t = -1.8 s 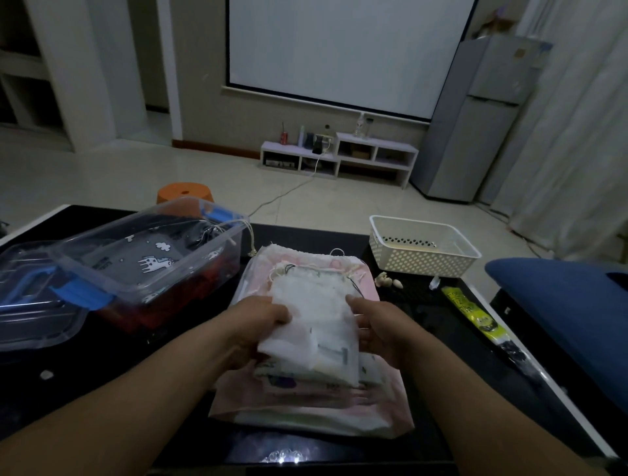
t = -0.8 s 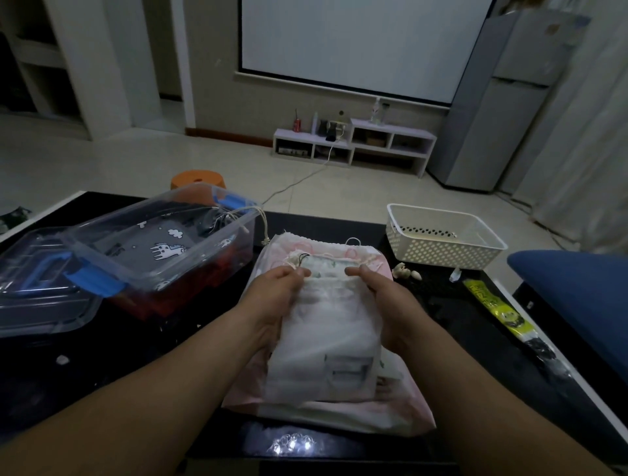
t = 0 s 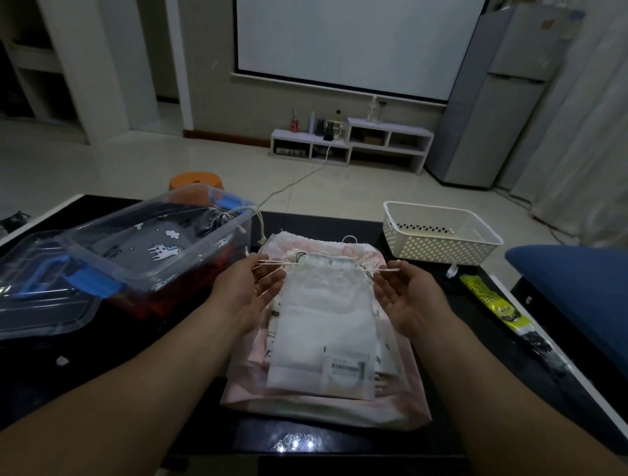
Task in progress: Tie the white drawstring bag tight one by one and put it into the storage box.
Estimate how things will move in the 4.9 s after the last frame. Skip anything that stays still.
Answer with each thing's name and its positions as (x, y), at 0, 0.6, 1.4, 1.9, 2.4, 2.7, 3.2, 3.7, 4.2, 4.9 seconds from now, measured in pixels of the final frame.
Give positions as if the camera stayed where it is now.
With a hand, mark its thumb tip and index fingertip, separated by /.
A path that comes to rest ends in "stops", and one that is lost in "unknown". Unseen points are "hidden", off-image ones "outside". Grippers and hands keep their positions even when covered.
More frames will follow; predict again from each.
white drawstring bag with barcode sachet: (324, 329) (329, 326) (336, 330) (333, 355) (340, 365) (334, 348) (314, 327) (320, 355) (313, 358) (323, 350)
left hand: (263, 258)/(271, 259) (253, 256)/(262, 256) (323, 243)/(333, 251) (316, 222)/(329, 233) (278, 229)/(289, 232) (282, 235)/(293, 240) (263, 258)/(278, 259) (308, 228)/(321, 233) (306, 231)/(320, 236) (333, 286)/(340, 290)
right hand: (392, 265)/(385, 266) (406, 269)/(396, 268) (366, 230)/(356, 233) (336, 284)/(323, 280) (327, 287)/(321, 290) (331, 278)/(330, 272) (340, 260)/(334, 261) (319, 291)/(315, 298) (309, 293)/(301, 298) (334, 288)/(328, 294)

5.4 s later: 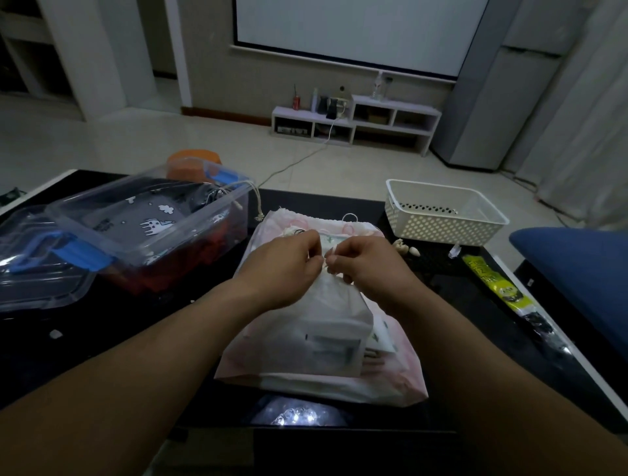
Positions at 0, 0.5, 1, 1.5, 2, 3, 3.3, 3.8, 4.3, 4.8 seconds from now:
white drawstring bag with barcode sachet: (314, 329) (310, 329) (309, 329) (317, 330) (320, 332) (331, 320) (302, 289) (308, 270) (185, 193) (165, 195)
left hand: (321, 253)/(318, 259) (330, 262)/(328, 271) (324, 263)/(327, 269) (332, 268)/(325, 277) (323, 272)/(312, 277) (306, 264)/(299, 276) (295, 250)/(301, 264) (271, 253)/(279, 259) (102, 179)/(96, 162) (163, 191)/(166, 214)
right hand: (331, 260)/(328, 261) (330, 260)/(326, 261) (332, 260)/(329, 261) (332, 264)/(329, 264) (325, 263)/(323, 263) (344, 252)/(341, 257) (346, 248)/(340, 253) (343, 224)/(333, 236) (231, 167)/(222, 162) (224, 191)/(219, 184)

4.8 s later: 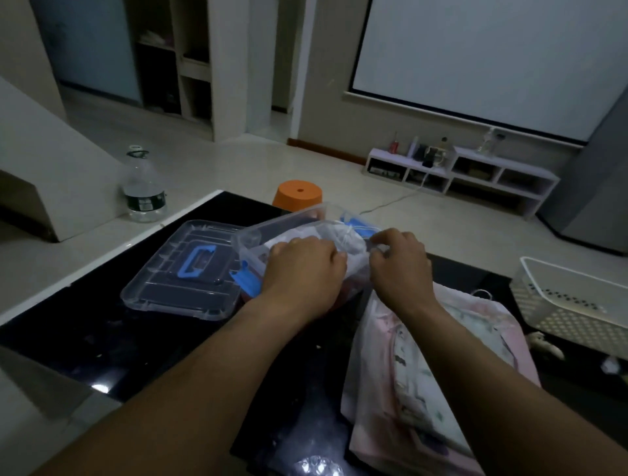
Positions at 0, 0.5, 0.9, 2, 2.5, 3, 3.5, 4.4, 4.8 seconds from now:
cactus-print drawstring bag: (437, 378) (475, 384) (476, 385) (458, 415) (461, 419) (466, 418) (474, 426) (502, 467) (499, 466)
left hand: (339, 247)/(330, 264) (435, 336)/(424, 344) (439, 349)/(427, 335) (415, 360)/(439, 355) (439, 314)/(445, 313) (418, 294)/(432, 297) (387, 286)/(402, 294) (505, 315)/(507, 333) (507, 288)/(522, 310)
right hand: (378, 250)/(372, 241) (517, 366)/(517, 373) (527, 391)/(542, 395) (498, 345)/(479, 350) (503, 329)/(485, 332) (534, 327)/(525, 329) (588, 356)/(582, 356) (551, 308)/(526, 315) (520, 325)/(490, 330)

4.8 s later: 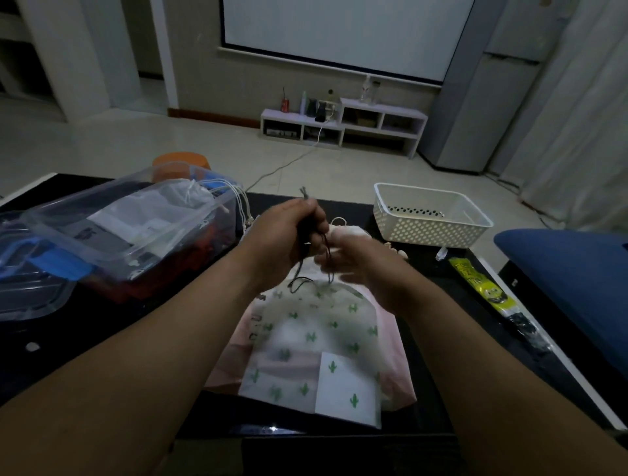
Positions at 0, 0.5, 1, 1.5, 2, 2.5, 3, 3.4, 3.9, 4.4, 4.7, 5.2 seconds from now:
cactus-print drawstring bag: (314, 350) (291, 350) (288, 368) (303, 383) (301, 377) (303, 377) (302, 379) (303, 379) (302, 383) (296, 381) (281, 378) (320, 357)
left hand: (314, 202)/(324, 217) (273, 201)/(281, 207) (273, 205)/(285, 210) (298, 183)/(310, 197) (323, 238)/(295, 225) (315, 270)/(305, 279) (310, 285)/(309, 292) (319, 287)/(312, 285) (310, 290)/(297, 294) (307, 282)/(304, 289) (312, 280)/(296, 290) (294, 273)/(283, 279)
right hand: (330, 232)/(317, 245) (319, 256)/(308, 255) (304, 273)/(292, 272) (301, 291)/(290, 296) (317, 283)/(310, 290) (320, 285)/(313, 287) (312, 282)/(309, 281) (318, 279)/(316, 279) (314, 278)/(309, 278) (312, 276)/(304, 274) (315, 275)/(313, 278) (329, 263)/(325, 271)

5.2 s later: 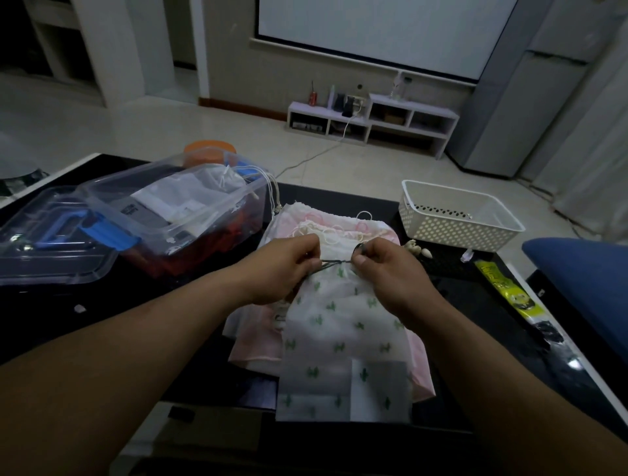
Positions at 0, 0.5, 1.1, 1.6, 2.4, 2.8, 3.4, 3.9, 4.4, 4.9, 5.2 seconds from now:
cactus-print drawstring bag: (341, 343) (325, 354) (311, 287) (201, 165) (179, 188) (171, 187) (169, 190) (170, 186) (172, 198) stops
left hand: (321, 261)/(310, 266) (310, 259)/(301, 266) (288, 251)/(293, 264) (109, 109)/(106, 91) (170, 210)/(178, 221) (169, 212)/(179, 221) (173, 205)/(177, 217) (170, 205)/(175, 210) (258, 209)/(258, 229) (325, 287)/(300, 280) (331, 285)/(313, 266)
right hand: (356, 254)/(352, 261) (340, 270)/(342, 278) (359, 228)/(342, 239) (246, 143)/(241, 158) (196, 226)/(206, 216) (211, 180)/(215, 172) (208, 169)/(212, 176) (213, 184)/(222, 192) (293, 212)/(288, 191) (374, 307)/(381, 312) (384, 297)/(388, 296)

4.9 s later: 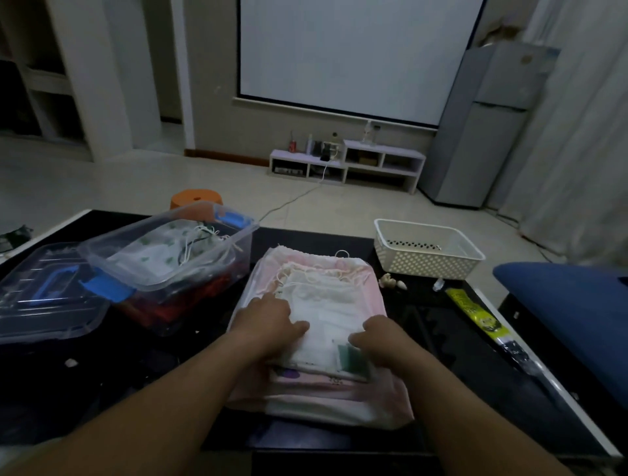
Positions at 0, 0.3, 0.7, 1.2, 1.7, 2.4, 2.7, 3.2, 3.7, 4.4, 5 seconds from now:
white drawstring bag with green sachet: (324, 324) (324, 324) (325, 327) (320, 334) (308, 340) (315, 345) (311, 345) (314, 354) (320, 349) (309, 357) (303, 362)
left hand: (307, 323)/(284, 319) (314, 321)/(296, 304) (303, 318)/(297, 316) (294, 325)/(293, 326) (291, 305)/(294, 306) (298, 294)/(312, 289) (288, 286)/(299, 287) (304, 266)/(313, 279) (308, 265)/(323, 274) (289, 266)/(302, 270) (306, 261)/(320, 268)
right hand: (355, 340)/(362, 344) (363, 329)/(367, 328) (356, 335)/(364, 336) (357, 336)/(356, 341) (341, 319)/(331, 315) (341, 286)/(332, 291) (356, 291)/(354, 294) (349, 271)/(340, 278) (337, 271)/(329, 274) (311, 299)/(308, 303) (306, 308)/(300, 314)

